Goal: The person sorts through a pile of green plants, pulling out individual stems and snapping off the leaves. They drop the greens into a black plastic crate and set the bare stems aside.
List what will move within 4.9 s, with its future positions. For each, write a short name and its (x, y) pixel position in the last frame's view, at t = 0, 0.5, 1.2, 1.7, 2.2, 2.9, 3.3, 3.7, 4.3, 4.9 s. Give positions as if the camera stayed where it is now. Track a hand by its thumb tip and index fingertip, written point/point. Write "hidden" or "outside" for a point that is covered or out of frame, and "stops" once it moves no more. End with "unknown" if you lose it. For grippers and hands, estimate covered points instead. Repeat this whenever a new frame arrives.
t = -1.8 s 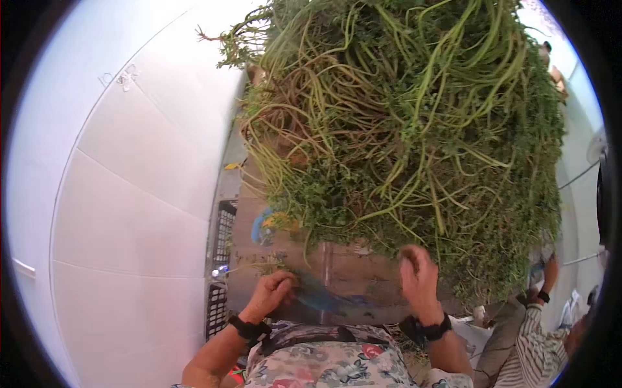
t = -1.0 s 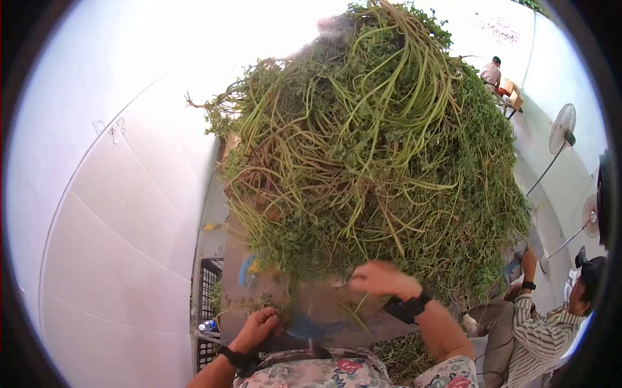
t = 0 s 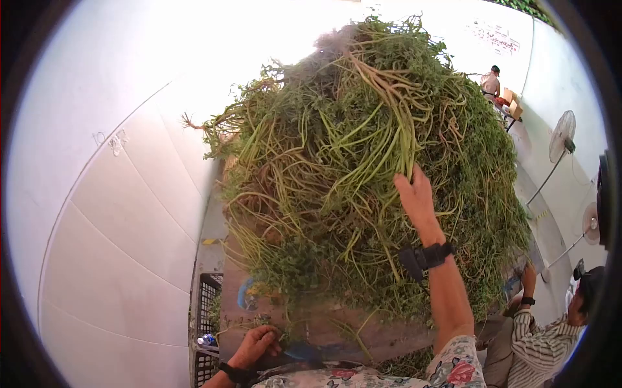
long-stemmed green plant bunch with roots: (391, 145) (386, 181) (381, 243) (381, 275) (369, 277) (340, 270) (328, 299) (328, 328) (340, 347) (235, 256)
left hand: (273, 334)/(279, 335) (274, 331)/(280, 334) (276, 333)/(280, 336) (276, 335)/(280, 338) (307, 346)/(319, 333) (314, 312)/(318, 299) (300, 359)/(310, 344) (306, 375)/(314, 360) (316, 358)/(334, 345) (197, 275)/(211, 273)
right hand: (399, 176)/(404, 165) (391, 224)/(395, 219) (373, 312)/(375, 303) (375, 342)/(375, 338) (347, 337)/(349, 327) (338, 343)/(335, 328) (379, 277)/(371, 262) (348, 249)/(346, 250) (355, 360)/(342, 342) (357, 344)/(362, 326)

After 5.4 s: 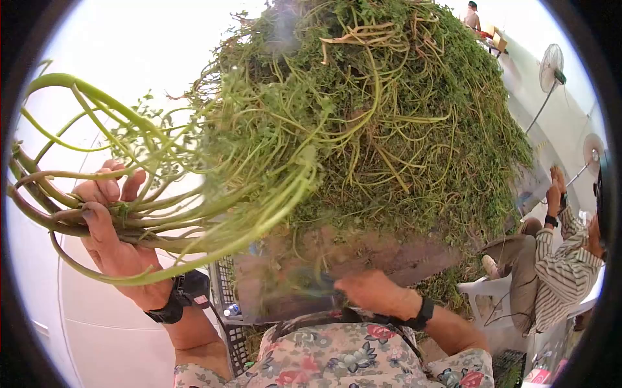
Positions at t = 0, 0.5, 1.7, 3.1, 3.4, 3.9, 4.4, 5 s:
long-stemmed green plant bunch with roots: (180, 189) (363, 204) (356, 199) stops
single forked green stem: hidden hidden (337, 236) (299, 237) (210, 248) (203, 255) (226, 252) (211, 242)
left hand: (85, 203)/(105, 190) (315, 218)/(321, 185) (333, 251)/(327, 243) (290, 242)/(297, 236) (184, 215)/(204, 230) (164, 227)/(189, 239) (189, 230)/(217, 241) (187, 223)/(219, 241)
right hand: (349, 293)/(340, 286) (364, 258)/(358, 248) (340, 226)/(336, 219) (320, 227)/(305, 228) (345, 208)/(333, 205) (290, 240)/(285, 239) (310, 230)/(305, 227) (300, 230)/(288, 220)

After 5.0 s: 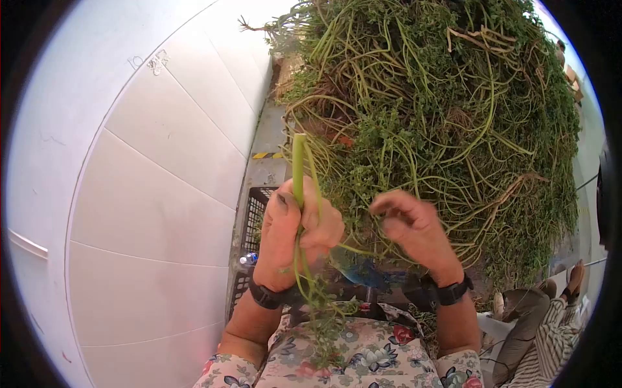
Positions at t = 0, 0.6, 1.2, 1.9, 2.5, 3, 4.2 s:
single forked green stem: (298, 221) (295, 218) (266, 205) (284, 199) (319, 208) (329, 228) (346, 231)
handful of plucked green leaves: hidden (394, 216) (400, 226) (406, 237) (376, 246) hidden (392, 229)
left hand: (271, 188)/(306, 220) (273, 182)/(305, 211) (243, 156)/(267, 182) (262, 159)/(275, 160) (309, 181)/(314, 177) (335, 222)/(338, 207) (353, 227)/(357, 221)
right hand: (387, 223)/(378, 207) (392, 206)/(382, 200) (370, 245)/(363, 233) (407, 225)/(402, 221) (358, 249)/(361, 242) (382, 239)/(376, 234) (394, 214)/(387, 210)

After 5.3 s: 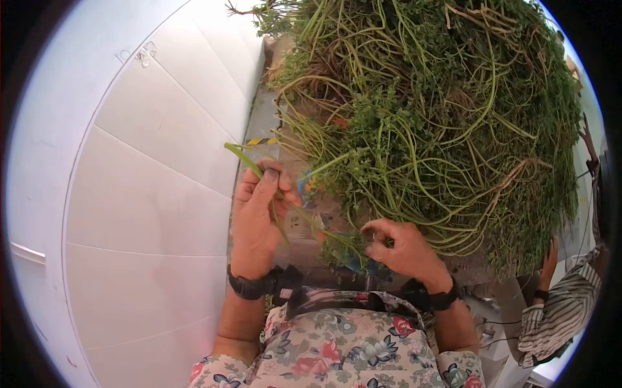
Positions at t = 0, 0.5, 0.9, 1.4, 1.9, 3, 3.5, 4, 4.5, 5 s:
single forked green stem: (284, 199) (316, 196) (325, 199) (280, 201) (301, 205) (283, 186) (281, 185) (322, 197) (263, 181) (278, 192)
handful of plucked green leaves: (383, 240) (398, 234) (411, 228) (429, 220) hidden (344, 239) (354, 246) (363, 253) (372, 260) (350, 245)
left hand: (270, 170)/(277, 167) (300, 187)/(288, 162) (318, 238)/(318, 224) (310, 206)/(315, 200) (325, 212)/(330, 209) (294, 183)/(315, 184) (288, 181)/(310, 185) (330, 211)/(342, 231) (278, 180)/(300, 191) (296, 195)/(315, 204)
right hand: (370, 250)/(367, 231) (357, 246)/(358, 241) (352, 242)/(353, 234) (406, 215)/(404, 208) (365, 234)/(357, 219) (335, 243)/(330, 213) (339, 239)/(322, 225) (341, 267)/(336, 262) (363, 239)/(349, 239) (342, 226)/(337, 221)

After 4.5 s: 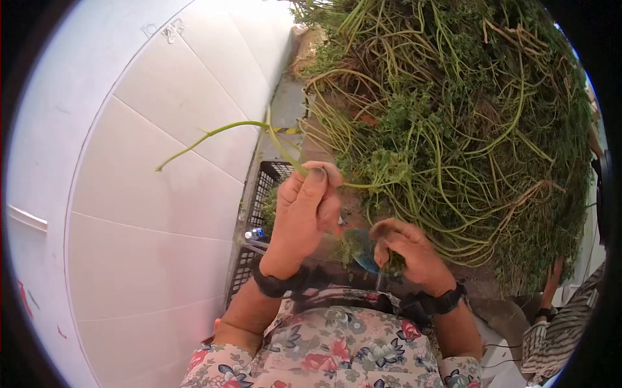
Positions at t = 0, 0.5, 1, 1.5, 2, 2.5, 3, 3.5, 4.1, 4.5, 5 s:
single forked green stem: (297, 167) (307, 180) (323, 195) (321, 207) (305, 213) (307, 214) (313, 212) (303, 206) (304, 204) (311, 214) (305, 215)
handful of plucked green leaves: (393, 260) (371, 242) (401, 250) (384, 241) (385, 244) (385, 241) (388, 234) (405, 234) (405, 219) (407, 207) (416, 202)
left hand: (315, 167)/(335, 182) (331, 185)/(347, 197) (354, 219)/(365, 223) (361, 222)/(366, 216) (362, 220)/(364, 211) (365, 223)/(370, 213) (369, 222)/(371, 216) (363, 214)/(366, 206) (362, 212)/(367, 207) (378, 221)/(383, 215) (378, 222)/(382, 217)
right hand: (386, 237)/(372, 237) (364, 223)/(360, 217) (393, 225)/(383, 219) (374, 219)/(369, 214) (376, 224)/(368, 219) (377, 224)/(371, 216) (380, 227)/(377, 221) (401, 216)/(395, 202) (394, 220)/(388, 210) (398, 205)/(393, 194) (408, 204)/(405, 195)

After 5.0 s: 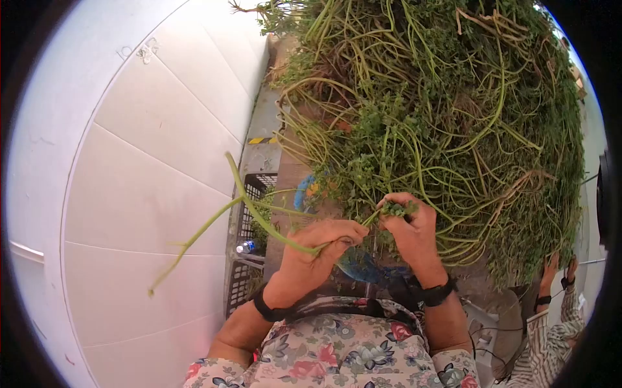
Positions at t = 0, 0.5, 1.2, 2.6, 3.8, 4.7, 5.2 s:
single forked green stem: (280, 237) (289, 228) (308, 234) (178, 284) (219, 269) (288, 220) (308, 204)
handful of plucked green leaves: (395, 211) (432, 219) (385, 234) (323, 227) hidden hidden hidden
left hand: (351, 240)/(357, 234) (343, 237)/(350, 232) (360, 254)/(370, 250) (210, 278)/(226, 279) (251, 306)/(259, 306) (299, 286)/(296, 294) (297, 251)/(307, 237)
right hand: (387, 214)/(383, 205) (417, 223)/(409, 209) (384, 231)/(378, 224) (318, 199)/(308, 201) (211, 244)/(206, 240) (287, 219)/(276, 212) (312, 209)/(302, 201)

